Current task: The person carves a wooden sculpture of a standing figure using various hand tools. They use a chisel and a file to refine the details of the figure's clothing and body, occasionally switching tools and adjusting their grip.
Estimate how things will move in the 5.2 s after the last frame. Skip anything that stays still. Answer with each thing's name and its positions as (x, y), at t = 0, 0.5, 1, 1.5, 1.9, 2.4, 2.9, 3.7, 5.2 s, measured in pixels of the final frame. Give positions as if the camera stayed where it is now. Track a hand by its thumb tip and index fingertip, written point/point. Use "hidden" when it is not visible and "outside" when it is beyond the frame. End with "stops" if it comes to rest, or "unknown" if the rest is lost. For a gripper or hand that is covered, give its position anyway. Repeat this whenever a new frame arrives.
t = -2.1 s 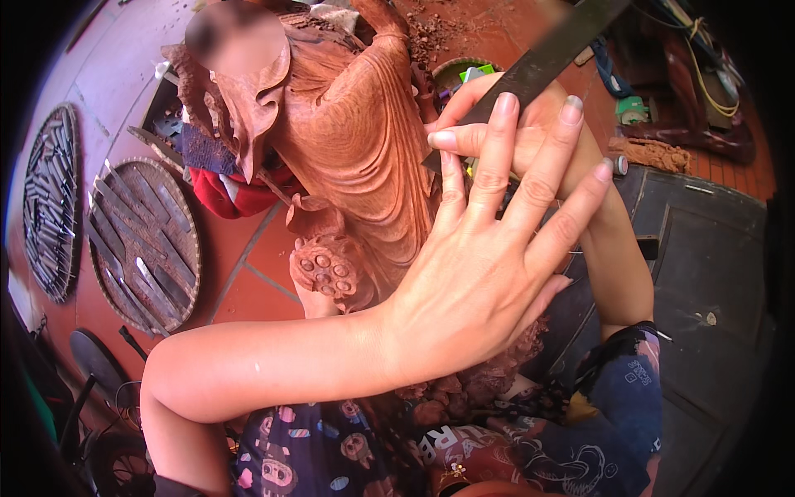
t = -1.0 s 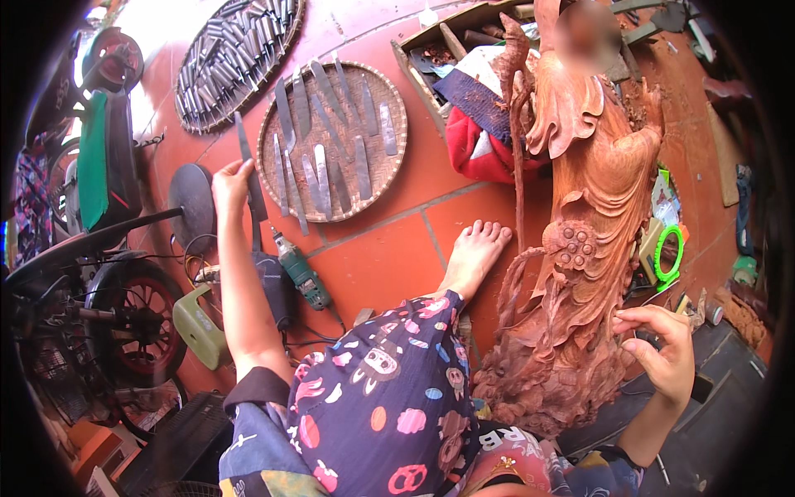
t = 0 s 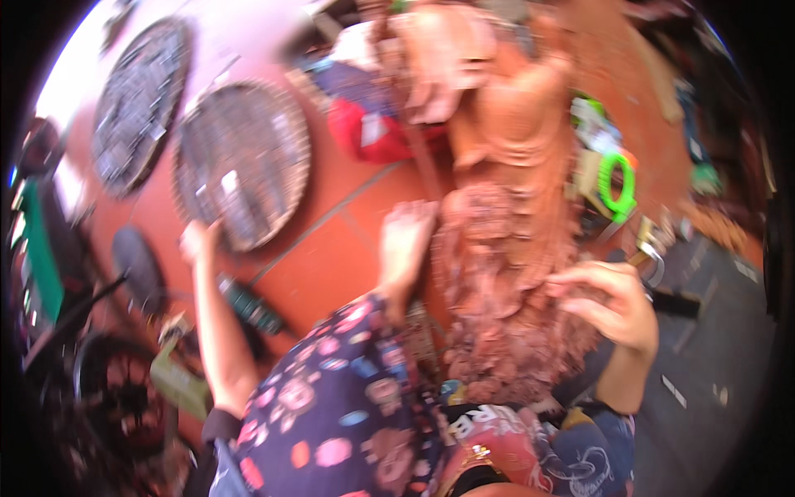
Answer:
flat steel chisel: (208, 208) (223, 194) (605, 321) (603, 268) (602, 234) (602, 248) (600, 247) (586, 278) (680, 226)
left hand: (221, 221)/(205, 233) (242, 192)/(239, 190) (549, 365)/(600, 326) (517, 289)/(569, 196) (532, 270)/(570, 173) (525, 285)/(565, 193) (534, 273)/(559, 179) (524, 283)/(554, 193) (539, 358)/(584, 329)
right hand: (566, 308)/(558, 280) (536, 341)/(536, 252) (566, 303)/(575, 287) (573, 231)/(588, 235) (575, 188)/(586, 211) (580, 209)/(597, 228) (573, 188)/(598, 217) (567, 204)/(583, 232) (649, 201)/(628, 178)

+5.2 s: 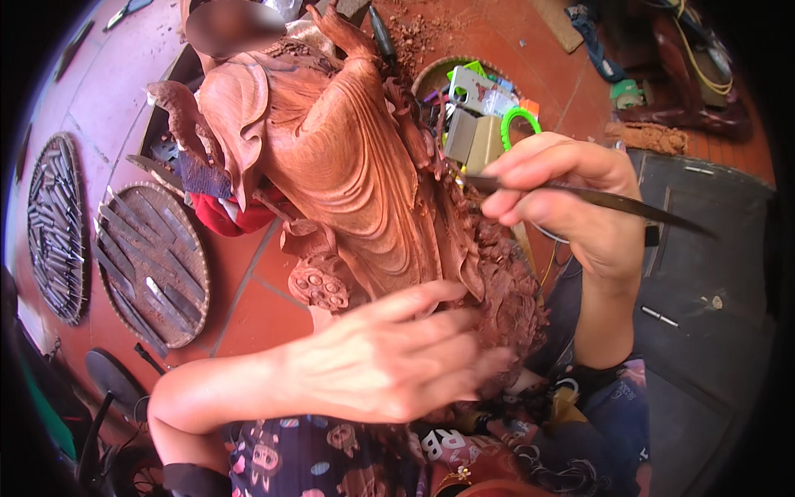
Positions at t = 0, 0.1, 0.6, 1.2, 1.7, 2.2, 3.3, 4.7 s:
flat steel chisel: (594, 198) (550, 181) (510, 103) (484, 107) (486, 106) (492, 105) (567, 286) (468, 276)
left hand: (457, 388)/(497, 350) (498, 383)/(552, 339) (533, 309)/(586, 249) (521, 309)/(585, 257) (513, 302)/(585, 256) (531, 308)/(592, 242) (432, 359)/(460, 287) (412, 318)/(393, 201)
right hand: (534, 189)/(496, 166) (490, 202)/(473, 188) (424, 184)/(429, 171) (419, 179)/(429, 168) (415, 169)/(431, 163) (413, 158)/(432, 158) (517, 256)/(524, 245) (410, 222)/(443, 239)

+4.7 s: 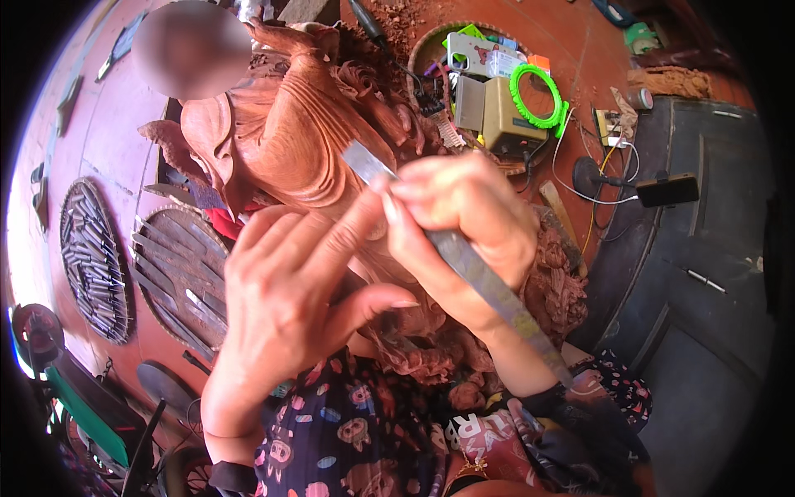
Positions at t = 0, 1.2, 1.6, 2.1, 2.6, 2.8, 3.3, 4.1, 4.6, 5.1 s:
flat steel chisel: (462, 258) (490, 288) (486, 262) (495, 242) (514, 259) (507, 255) (505, 237) (490, 264) (633, 233) (535, 117)
left hand: (411, 308)/(373, 190) (419, 334)/(409, 230) (415, 316)/(400, 204) (427, 319)/(404, 201) (416, 317)/(427, 216) (417, 312)/(427, 212) (421, 309)/(428, 206) (404, 312)/(409, 219) (457, 387)/(499, 343) (554, 320)/(605, 235)
right hand: (391, 209)/(424, 223) (430, 251)/(464, 262) (424, 222)/(460, 239) (429, 215)/(465, 232) (443, 228)/(478, 241) (444, 226)/(477, 240) (447, 216)/(478, 229) (428, 232)/(468, 249) (605, 212)/(578, 165) (444, 196)/(436, 182)

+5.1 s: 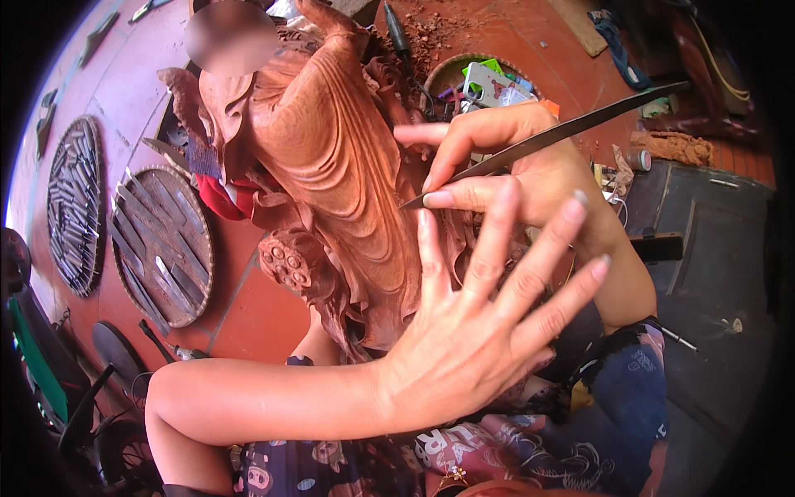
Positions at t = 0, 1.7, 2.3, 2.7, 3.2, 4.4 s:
flat steel chisel: (544, 139) (529, 130) (527, 148) (505, 110) (504, 102) (528, 128)
left hand: (529, 349)/(594, 265) (516, 332)/(540, 201) (511, 331)/(538, 206) (513, 297)/(531, 167) (513, 283)/(525, 151) (522, 319)/(539, 183)
right hand: (442, 200)/(437, 187) (426, 196)/(425, 183) (434, 199)/(428, 182) (435, 171)/(431, 169) (428, 154)/(424, 162) (418, 190)/(428, 172)

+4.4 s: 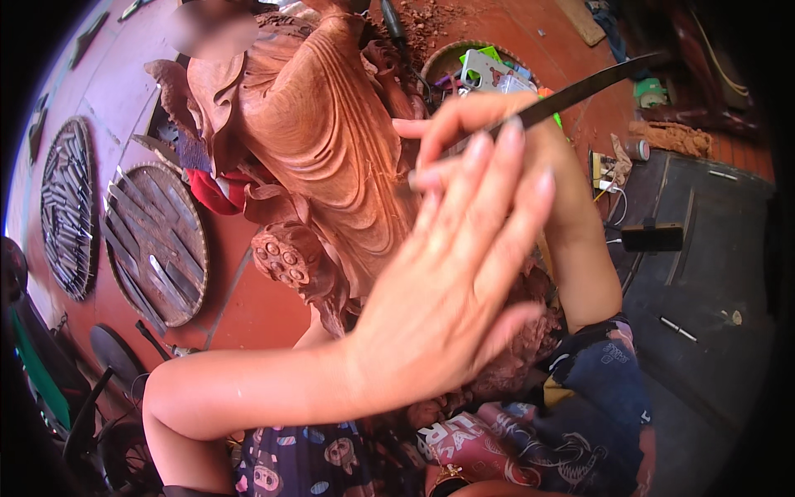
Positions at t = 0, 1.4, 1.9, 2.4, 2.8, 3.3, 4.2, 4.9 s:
flat steel chisel: (534, 113) (487, 70) (493, 80) (485, 82) (449, 49) (459, 44) (595, 189) (495, 253)
left hand: (528, 312)/(547, 171) (546, 279)/(615, 215) (539, 275)/(604, 210) (531, 267)/(611, 211) (506, 258)/(608, 161) (549, 249)/(666, 150) (439, 388)/(486, 302) (411, 290)/(418, 204)
right hand: (419, 179)/(429, 160) (410, 137)/(402, 128) (404, 128)/(393, 116) (406, 119)/(392, 107) (404, 99)/(387, 88) (409, 81)/(392, 70) (538, 165)/(508, 129) (423, 239)/(437, 196)

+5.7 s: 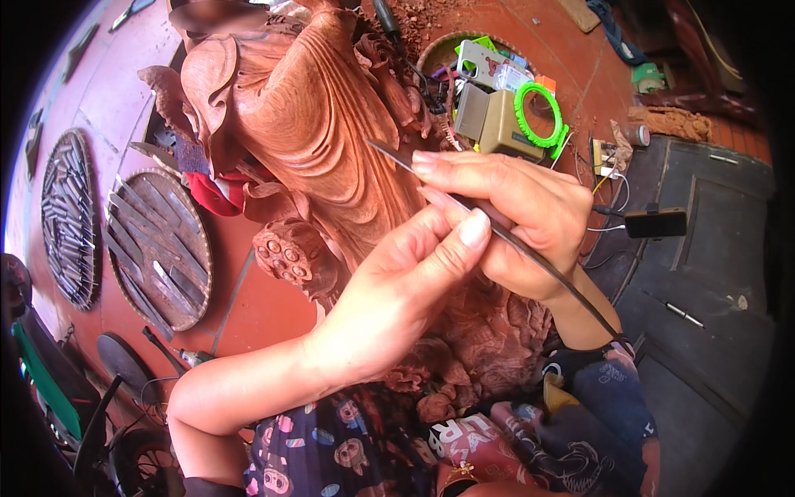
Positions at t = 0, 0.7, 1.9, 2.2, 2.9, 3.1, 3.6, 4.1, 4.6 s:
flat steel chisel: (503, 231) (516, 234) (505, 232) (504, 240) (512, 237) (478, 296) (448, 348) (433, 318) (440, 305)
left hand: (473, 213)/(505, 222) (476, 214)/(504, 237) (418, 273)/(407, 178) (414, 274)/(409, 186) (409, 272)/(402, 178) (377, 281)/(411, 217) (364, 269)/(384, 236) (364, 282)/(379, 210) (371, 319)/(386, 214)
right hand: (440, 191)/(423, 163) (467, 216)/(433, 174) (434, 188)/(474, 206) (430, 198)/(466, 211) (427, 190)/(467, 208) (403, 342)/(422, 269) (366, 344)/(399, 288) (387, 266)/(426, 269) (391, 237)/(423, 245)

